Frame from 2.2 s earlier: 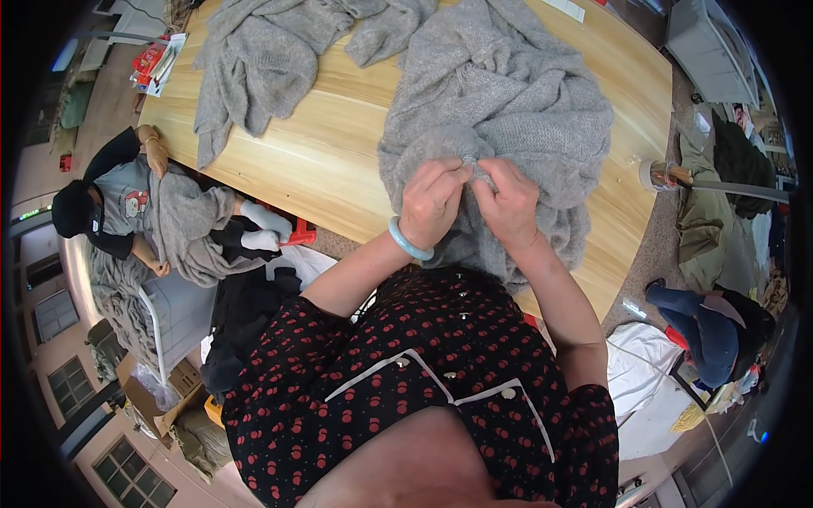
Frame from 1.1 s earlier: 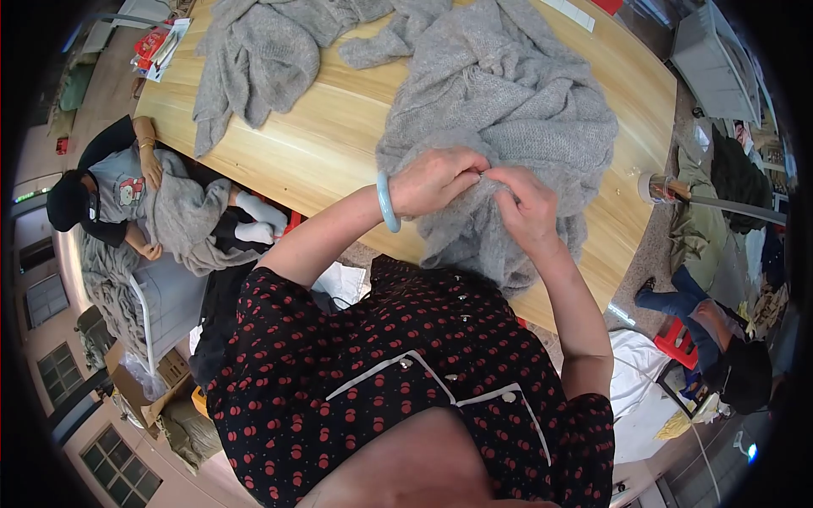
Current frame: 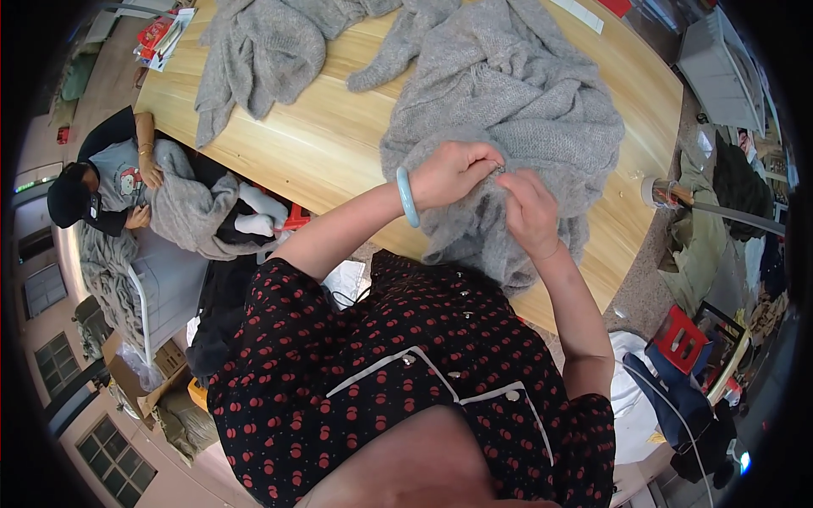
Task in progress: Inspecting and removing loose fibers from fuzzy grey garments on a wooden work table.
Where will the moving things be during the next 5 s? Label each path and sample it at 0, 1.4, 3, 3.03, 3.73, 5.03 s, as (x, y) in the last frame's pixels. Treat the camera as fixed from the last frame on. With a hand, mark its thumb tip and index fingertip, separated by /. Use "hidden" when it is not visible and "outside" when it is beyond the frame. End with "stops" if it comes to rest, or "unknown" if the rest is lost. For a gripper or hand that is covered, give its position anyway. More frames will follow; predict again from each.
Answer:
fuzzy grey knit cardigan: (489, 178) (488, 191) (485, 182) (485, 182) (488, 196) (493, 183)
left hand: (493, 173)/(497, 167) (435, 210)/(431, 216) (474, 192)/(466, 189) (473, 192)/(465, 188) (442, 201)/(470, 182) (472, 186)/(469, 178)
right hand: (516, 188)/(504, 173) (500, 226)/(499, 216) (490, 192)/(492, 189) (488, 192)/(490, 189) (518, 223)/(522, 212) (500, 189)/(493, 177)

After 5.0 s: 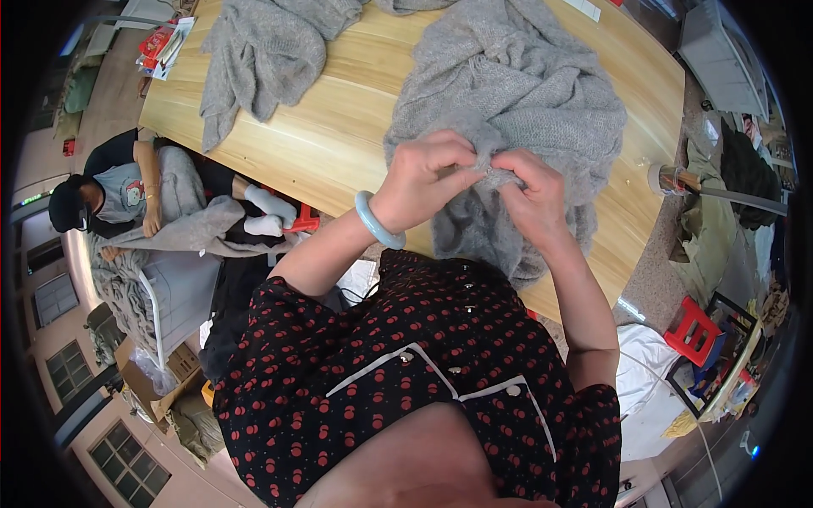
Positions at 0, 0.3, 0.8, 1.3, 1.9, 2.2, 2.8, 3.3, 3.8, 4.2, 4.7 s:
fuzzy grey knit cardigan: (495, 171) (490, 172) (491, 169) (487, 164) (487, 172) (485, 169) (487, 183) (492, 187) (499, 193) (499, 193) (492, 160)
left hand: (474, 175)/(471, 167) (461, 183)/(472, 174) (450, 178)/(473, 170) (466, 167)/(476, 160) (473, 156)/(482, 148) (469, 187)/(455, 163) (434, 195)/(439, 199) (434, 214)/(432, 218) (467, 233)/(468, 234) (460, 209)/(447, 209) (476, 188)/(477, 188)
right hand: (503, 177)/(495, 165) (494, 181)/(487, 159) (502, 184)/(481, 159) (496, 173)/(486, 156) (502, 171)/(496, 152) (500, 164)/(497, 141) (516, 201)/(508, 174) (563, 199)/(562, 181) (586, 198)/(582, 176) (570, 216)/(566, 197) (489, 194)/(492, 180)

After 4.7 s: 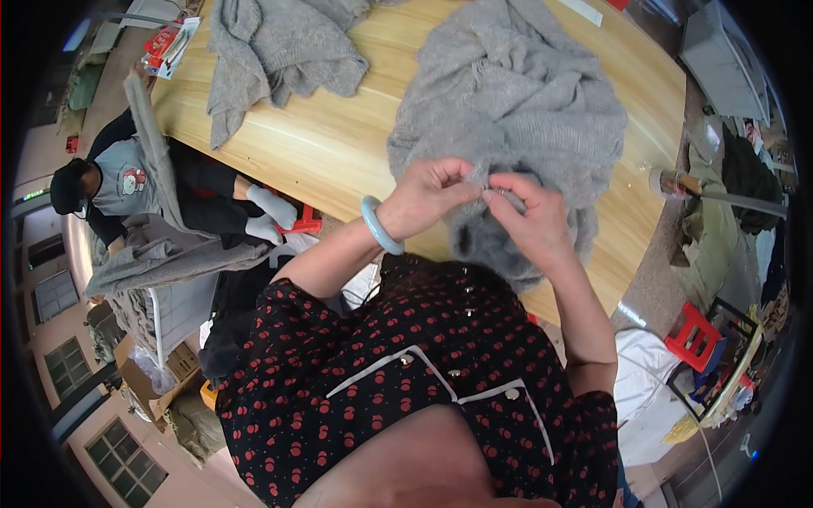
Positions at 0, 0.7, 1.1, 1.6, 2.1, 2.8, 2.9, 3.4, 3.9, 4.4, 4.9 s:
fuzzy grey knit cardigan: (495, 165) (503, 158) (512, 173) (516, 195) (551, 261) (579, 255) (590, 272) (567, 269) (507, 259) (513, 271) (541, 289)
left hand: (479, 192)/(480, 192) (484, 192)/(481, 197) (472, 199)/(481, 190) (469, 197)/(496, 184) (540, 253)/(571, 216) (630, 323)/(624, 315) (639, 353)/(641, 343) (569, 318)/(576, 311) (526, 294)/(538, 287) (524, 301)/(534, 295) (550, 307)/(552, 299)
right hand: (491, 198)/(495, 185) (493, 193)/(496, 187) (493, 201)/(497, 184) (560, 217)/(560, 208) (609, 298)/(622, 272) (630, 314)/(638, 308) (643, 345)/(652, 340) (585, 310)/(587, 305) (547, 288)/(543, 272) (554, 290)/(545, 285) (578, 300)/(578, 295)

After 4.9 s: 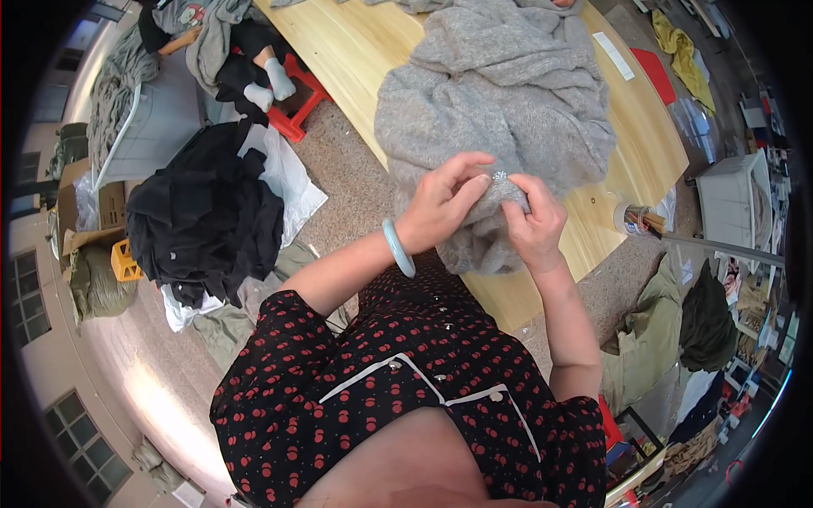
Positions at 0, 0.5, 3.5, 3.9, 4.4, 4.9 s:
fuzzy grey knit cardigan: (476, 152) (465, 160) (497, 144) (520, 150) (478, 187) (476, 203)
left hand: (479, 174)/(484, 170) (432, 174)/(452, 180) (449, 251)/(449, 248) (484, 224)/(486, 227) (447, 246)/(465, 251) (456, 245)/(463, 252)
right hand: (511, 195)/(513, 178) (472, 254)/(459, 250) (575, 179)/(570, 181) (596, 153)/(589, 143) (523, 289)/(522, 280) (516, 289)/(513, 279)

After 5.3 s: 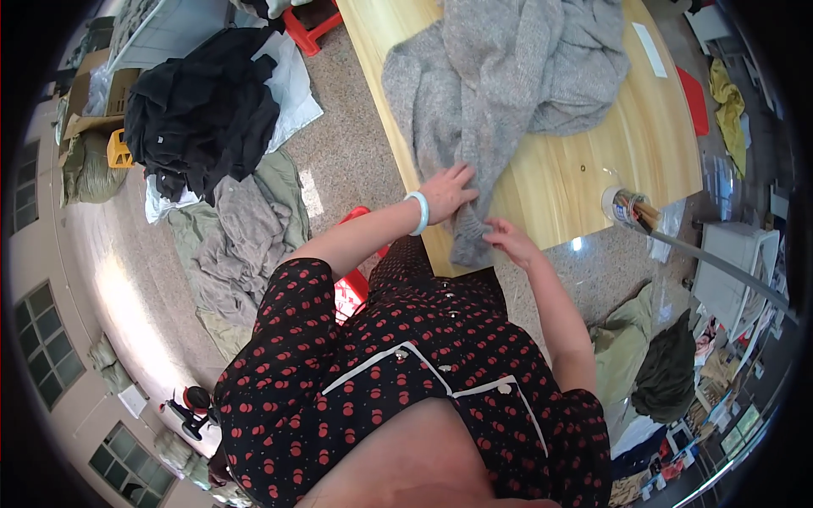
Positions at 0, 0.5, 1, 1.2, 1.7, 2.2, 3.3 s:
fuzzy grey knit cardigan: (476, 108) (494, 141) (585, 226) (609, 256) (624, 365) (647, 356) (667, 349)
left hand: (459, 198)/(471, 190) (475, 133)/(481, 112) (407, 69)/(408, 69) (446, 68)/(463, 74) (393, 482)/(458, 433) (641, 441)/(631, 441) (686, 399)/(676, 398)
right hand: (485, 230)/(485, 216) (554, 383)/(556, 371) (701, 440)/(696, 416) (688, 403)/(688, 367) (675, 481)/(665, 483) (692, 459)/(691, 458) (669, 429)/(678, 418)

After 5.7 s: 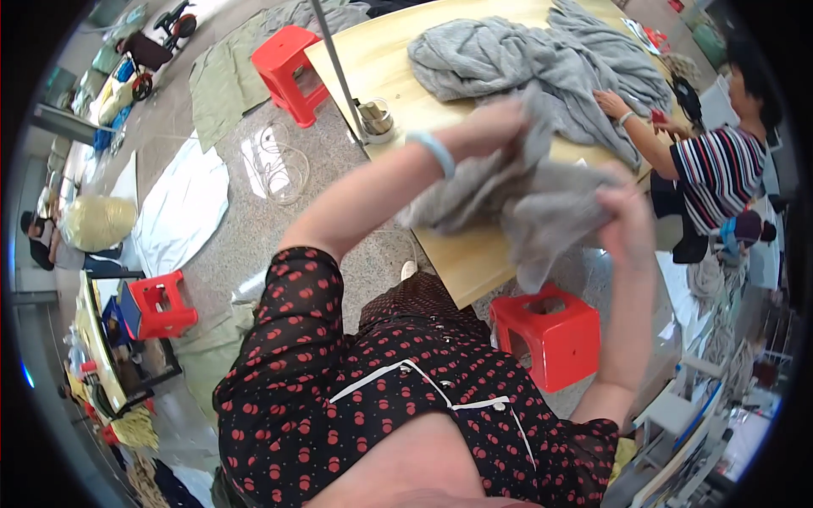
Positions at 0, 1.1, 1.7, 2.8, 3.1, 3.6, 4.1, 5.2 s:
fuzzy grey knit cardigan: (514, 190) (492, 170) (485, 173) (491, 180) (499, 184) (540, 165) (532, 162) (499, 165)
left hand: (518, 130)/(524, 131) (505, 179)/(503, 182) (490, 176)/(485, 174) (485, 163)/(487, 161) (467, 157)/(474, 140) (435, 114)/(474, 93) (496, 142)/(501, 141) (476, 183)/(473, 171)
right hand: (602, 195)/(591, 167) (520, 177)/(511, 170) (501, 177)/(493, 173) (533, 189)/(516, 163) (550, 183)/(546, 175) (639, 116)/(637, 111) (616, 167)/(614, 152) (489, 179)/(479, 169)

